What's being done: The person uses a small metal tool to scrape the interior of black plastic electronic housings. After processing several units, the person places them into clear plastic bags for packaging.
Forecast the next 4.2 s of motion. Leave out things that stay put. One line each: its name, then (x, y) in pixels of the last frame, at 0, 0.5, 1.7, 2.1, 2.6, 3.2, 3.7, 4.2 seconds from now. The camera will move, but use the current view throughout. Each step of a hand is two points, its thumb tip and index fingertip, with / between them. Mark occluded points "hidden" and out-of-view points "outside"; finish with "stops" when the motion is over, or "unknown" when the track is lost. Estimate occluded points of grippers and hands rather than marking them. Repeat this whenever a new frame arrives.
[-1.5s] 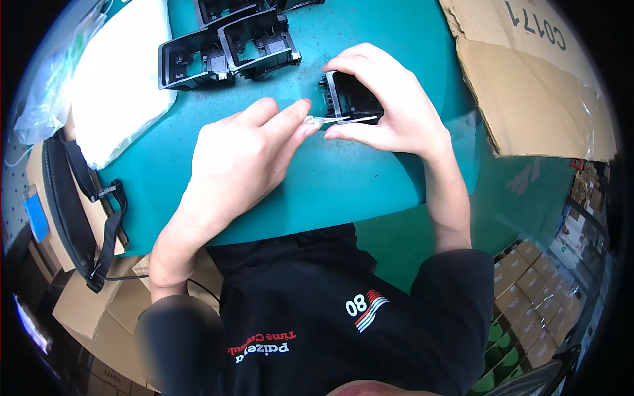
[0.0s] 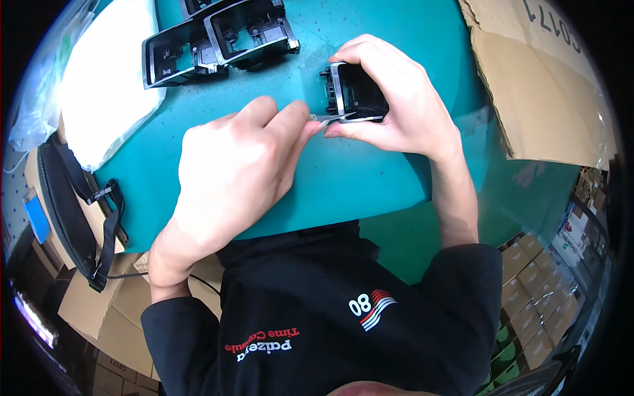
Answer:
small scraping knife with red handle: (322, 119) (319, 115) (309, 74) (292, 75) (310, 93) (301, 112) (311, 137) (310, 142)
black plastic housing: (355, 93) (355, 93) (355, 91) (355, 92) (344, 122) (359, 127) (341, 127) (335, 125)
left hand: (304, 129)/(293, 121) (309, 126)/(285, 131) (302, 81)/(278, 87) (286, 80)/(266, 86) (290, 96)/(306, 74) (278, 121)/(287, 105) (281, 149)/(286, 136) (282, 157)/(282, 149)
right hand: (328, 128)/(340, 64) (334, 127)/(336, 62) (328, 127)/(349, 62) (328, 127)/(342, 59) (348, 164)/(335, 63) (366, 205)/(369, 78) (337, 198)/(357, 102) (329, 189)/(332, 112)

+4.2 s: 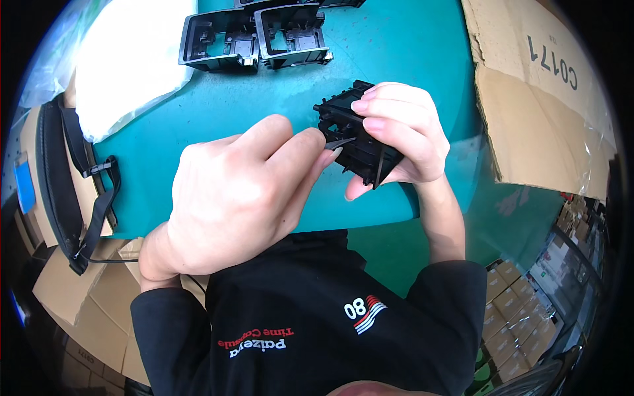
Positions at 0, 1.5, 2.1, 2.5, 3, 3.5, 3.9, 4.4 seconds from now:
small scraping knife with red handle: (332, 146) (345, 131) (345, 136) (337, 117) (344, 127) (334, 119) (317, 148) (283, 174)
black plastic housing: (359, 134) (375, 114) (373, 122) (381, 106) (375, 114) (380, 109) (371, 130) (395, 146)
left hand: (303, 157)/(306, 149) (332, 136)/(339, 111) (338, 145)/(332, 119) (320, 118)/(327, 88) (330, 132)/(336, 105) (328, 129)/(325, 91) (350, 183)/(354, 83) (341, 184)/(346, 109)
right hand: (342, 191)/(360, 121) (432, 71)/(362, 58) (428, 80)/(352, 68) (442, 64)/(350, 53) (431, 68)/(354, 55) (447, 77)/(348, 50) (335, 160)/(377, 69) (368, 177)/(411, 88)

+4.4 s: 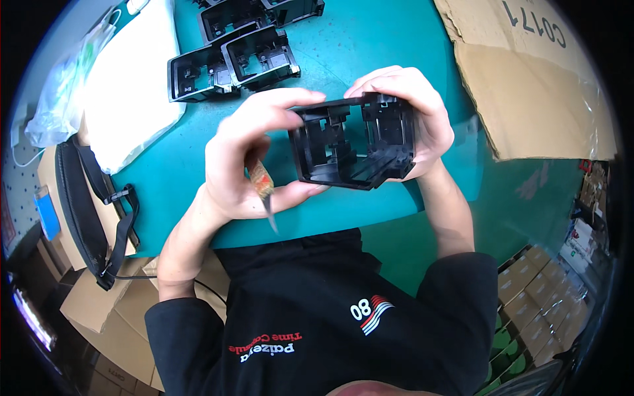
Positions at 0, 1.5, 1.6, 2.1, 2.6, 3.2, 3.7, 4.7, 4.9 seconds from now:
small scraping knife with red handle: (262, 182) (288, 169) (271, 172) (250, 167) (255, 165) (292, 135) (286, 141) (285, 142) (292, 144)
black plastic housing: (353, 141) (337, 145) (339, 143) (314, 115) (333, 84) (335, 25) (316, 29) stops
left hand: (320, 184)/(304, 116) (291, 163)/(306, 130) (291, 164)/(301, 133) (305, 152)/(281, 101) (300, 132)/(282, 89) (297, 117)/(292, 112) (294, 123)/(282, 122) (303, 129)/(291, 124) (309, 131)/(297, 128)
right hand: (348, 175)/(366, 82) (327, 154)/(336, 102) (329, 155)/(342, 99) (334, 132)/(334, 69) (331, 115)/(344, 52) (329, 53)/(342, 2) outside outside outside

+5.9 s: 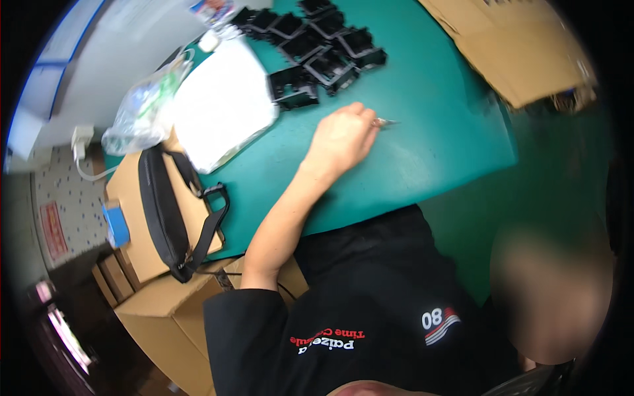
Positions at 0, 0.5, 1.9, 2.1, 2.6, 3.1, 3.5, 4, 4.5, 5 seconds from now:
clear plastic bag: hidden hidden hidden hidden (324, 188) (338, 191) (355, 189) (332, 202) (331, 171) (341, 164)
left hand: (374, 130)/(369, 124) (242, 110)/(232, 100) (198, 94)/(196, 93) (183, 92)/(184, 91) (302, 153)/(304, 157) (304, 182)/(304, 183) (316, 180)/(321, 179) (322, 163)/(312, 181) (326, 167)/(316, 175) (338, 167)/(330, 157)

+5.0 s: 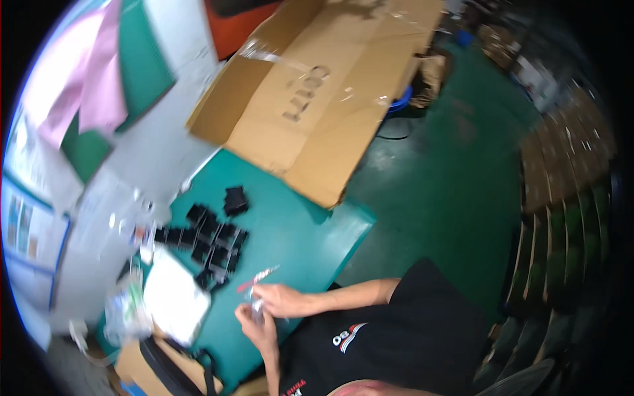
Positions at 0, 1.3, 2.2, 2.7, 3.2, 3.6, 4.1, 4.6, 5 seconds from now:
black plastic housing: (210, 279) (223, 280) (262, 315) (248, 305) (263, 297) (272, 273) (296, 233) (289, 231) (289, 231)
clear plastic bag: (259, 308) (267, 278) (255, 296) (245, 294) (259, 291) (267, 272) (294, 233) (289, 229) (289, 229)
left hand: (259, 311)/(250, 308) (225, 295)/(211, 283) (265, 324)/(245, 315) (259, 307)/(235, 311) (247, 302)/(239, 299) (251, 291)/(249, 284) (202, 307)/(192, 299) (188, 300)/(184, 297) (249, 312)/(243, 308)
right hand: (263, 301)/(257, 295) (265, 272)/(256, 272) (268, 292)/(253, 280) (267, 312)/(263, 305) (267, 285)/(269, 283) (279, 261)/(286, 259) (313, 222)/(300, 218) (314, 229)/(315, 210) (260, 331)/(237, 308)

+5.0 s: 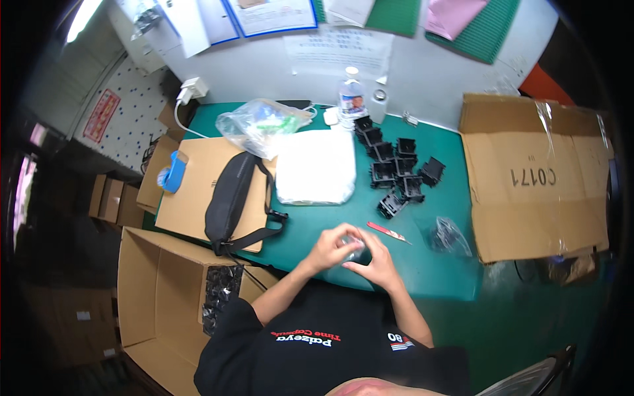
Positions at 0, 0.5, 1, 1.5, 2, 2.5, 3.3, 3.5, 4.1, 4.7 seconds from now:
black plastic housing: (392, 204) (392, 204) (392, 204) (392, 204) (392, 204) (391, 201) (352, 260) (351, 256) (357, 236) (349, 229)
clear plastic bag: (351, 247) (351, 252) (352, 262) (368, 243) (385, 244) (385, 248) (361, 247) (361, 248) (366, 226) (357, 222)
left hand: (357, 244)/(357, 236) (340, 244)/(341, 248) (360, 238)/(355, 251) (358, 250)/(364, 236) (376, 245)/(383, 214) (391, 209)/(387, 182) (350, 270)/(350, 251) (351, 265)/(347, 245) (365, 241)/(350, 228) (358, 235)/(342, 225)
right hand: (346, 263)/(356, 231) (363, 245)/(365, 250) (346, 251)/(353, 251) (366, 251)/(374, 239) (394, 248)/(406, 236) (396, 251)/(394, 239) (369, 246)/(367, 233) (372, 253)/(370, 236) (366, 252)/(373, 243) (355, 259)/(362, 257)

